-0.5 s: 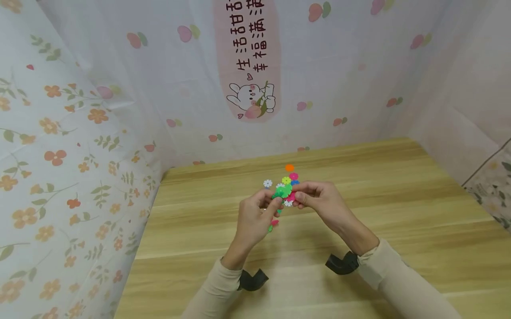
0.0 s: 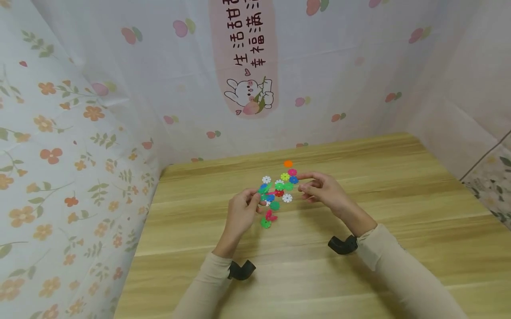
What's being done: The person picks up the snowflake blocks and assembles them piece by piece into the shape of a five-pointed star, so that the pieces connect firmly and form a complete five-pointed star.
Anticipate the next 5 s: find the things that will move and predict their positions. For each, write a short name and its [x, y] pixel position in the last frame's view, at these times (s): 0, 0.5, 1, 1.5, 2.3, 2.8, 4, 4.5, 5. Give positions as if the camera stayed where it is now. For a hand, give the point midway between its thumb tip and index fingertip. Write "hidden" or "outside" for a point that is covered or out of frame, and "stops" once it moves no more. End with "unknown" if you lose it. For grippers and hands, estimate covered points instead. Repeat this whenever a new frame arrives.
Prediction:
green and pink snowflake block assembly: [263, 191] [258, 210] stops
white snowflake block: [287, 198] [287, 198] [287, 198] [287, 196] [278, 181] [260, 176] [250, 176] [253, 178] [259, 186]
white snowflake block: [266, 202] [266, 202] [266, 202] [266, 202] [266, 202] [266, 202] [266, 202] [267, 204] [286, 204]
blue snowflake block: [269, 198] [269, 198] [269, 198] [269, 198] [269, 198] [269, 198] [269, 198] [269, 198] [280, 199]
left hand: [263, 194] [256, 206] [255, 205] [263, 199] [276, 190] [264, 186] [255, 187] [257, 189] [261, 194]
right hand: [301, 182] [295, 195] [291, 198] [292, 199] [284, 185] [275, 176] [266, 199] [269, 205] [287, 206]

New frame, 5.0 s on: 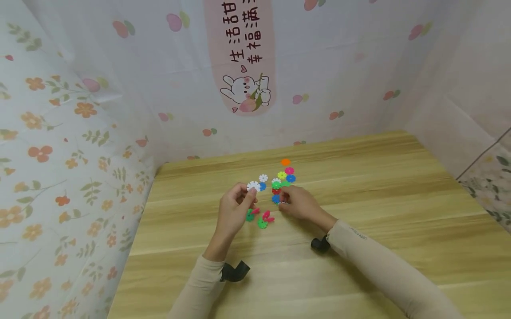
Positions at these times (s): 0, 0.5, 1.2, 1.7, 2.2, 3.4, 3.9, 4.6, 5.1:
white snowflake block: [254, 187] [264, 193] [275, 203] [275, 204] [276, 208] [254, 188] [264, 192] stops
white snowflake block: [282, 203] [292, 199] [289, 201] [287, 202] [286, 209] [263, 186] [274, 193] stops
blue snowflake block: [276, 198] [275, 199] [275, 199] [275, 199] [275, 199] [275, 199] [275, 199] [278, 203] [284, 182]
left hand: [257, 193] [267, 200] [279, 209] [278, 211] [278, 215] [258, 192] [268, 197] stops
right hand: [283, 205] [293, 196] [291, 201] [289, 204] [288, 209] [278, 196] [279, 198] [284, 206] [287, 184]

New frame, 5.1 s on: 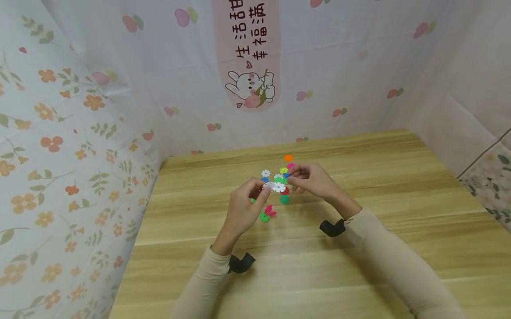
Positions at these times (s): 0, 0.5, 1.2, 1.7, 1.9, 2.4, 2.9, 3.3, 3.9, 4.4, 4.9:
white snowflake block: [268, 185] [273, 184] [274, 177] [276, 182] [275, 184] [275, 187] [266, 182] [258, 186] [259, 202] stops
white snowflake block: [279, 187] [281, 186] [280, 178] hidden hidden hidden hidden [267, 182] [266, 199] stops
blue snowflake block: [287, 175] [284, 180] [286, 175] [288, 178] [285, 182] [285, 184] [271, 177] [264, 179] [262, 196] stops
left hand: [272, 190] [277, 186] [280, 184] [282, 188] [280, 192] [279, 193] [269, 190] [259, 190] [261, 201] [261, 202] [267, 201]
right hand: [290, 179] [287, 182] [291, 179] [292, 184] [290, 189] [286, 192] [275, 183] [294, 173] [297, 182] [291, 188] [288, 197]

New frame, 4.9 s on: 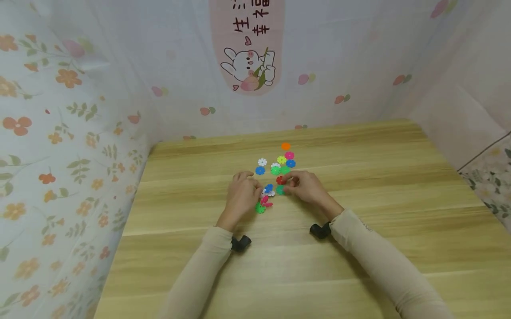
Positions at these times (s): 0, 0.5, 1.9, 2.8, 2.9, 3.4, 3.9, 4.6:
dark green snowflake block: [280, 190] [280, 190] [275, 179] [262, 172] [259, 171] [265, 174] stops
left hand: [264, 191] [261, 179] [271, 179] [265, 178] [262, 177] [267, 180] stops
right hand: [286, 187] [285, 189] [281, 178] [286, 176] [286, 178] [280, 183] stops

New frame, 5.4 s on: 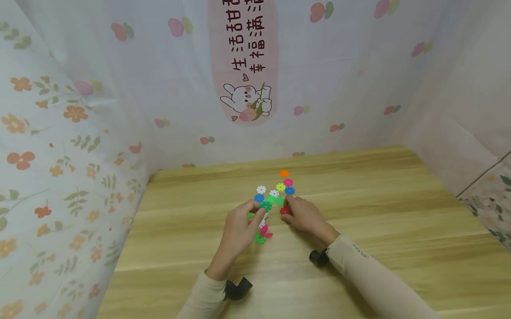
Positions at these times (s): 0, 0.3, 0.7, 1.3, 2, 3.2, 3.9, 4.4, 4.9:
dark green snowflake block: [266, 206] [263, 204] [264, 203] [262, 202] [262, 203] [251, 198] [190, 240] [184, 269] [225, 265]
red snowflake block: [285, 211] [286, 212] [290, 207] [280, 188] [274, 197] [183, 281] stops
left hand: [268, 212] [265, 210] [265, 209] [264, 208] [264, 208] [253, 203] [195, 245] [188, 273] [226, 269]
right hand: [285, 213] [287, 214] [290, 206] [281, 191] [277, 198] [269, 219] [269, 219] [252, 228] [232, 261]

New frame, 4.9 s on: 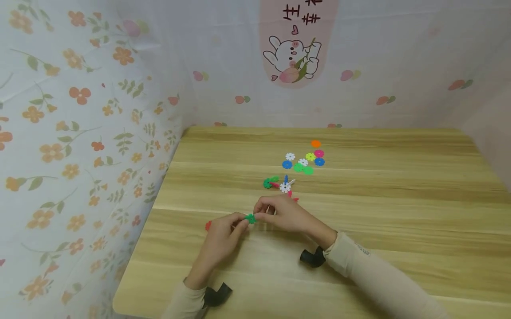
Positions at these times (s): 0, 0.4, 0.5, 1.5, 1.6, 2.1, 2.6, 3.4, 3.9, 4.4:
dark green snowflake block: [251, 219] [272, 207] [275, 205] [296, 193] [299, 192] [300, 186] [308, 178] [308, 174] [311, 185] [316, 175]
red snowflake block: [208, 226] [208, 226] [208, 226] [239, 209] [255, 204] [287, 186] [294, 178] [297, 175] [303, 185] [300, 174]
left hand: [251, 223] [210, 223] [205, 225] [245, 215] [260, 209] [293, 189] [300, 183] [304, 179] [308, 190] [301, 172]
right hand: [257, 217] [279, 208] [283, 206] [304, 194] [307, 193] [312, 187] [319, 182] [319, 180] [319, 191] [325, 178]

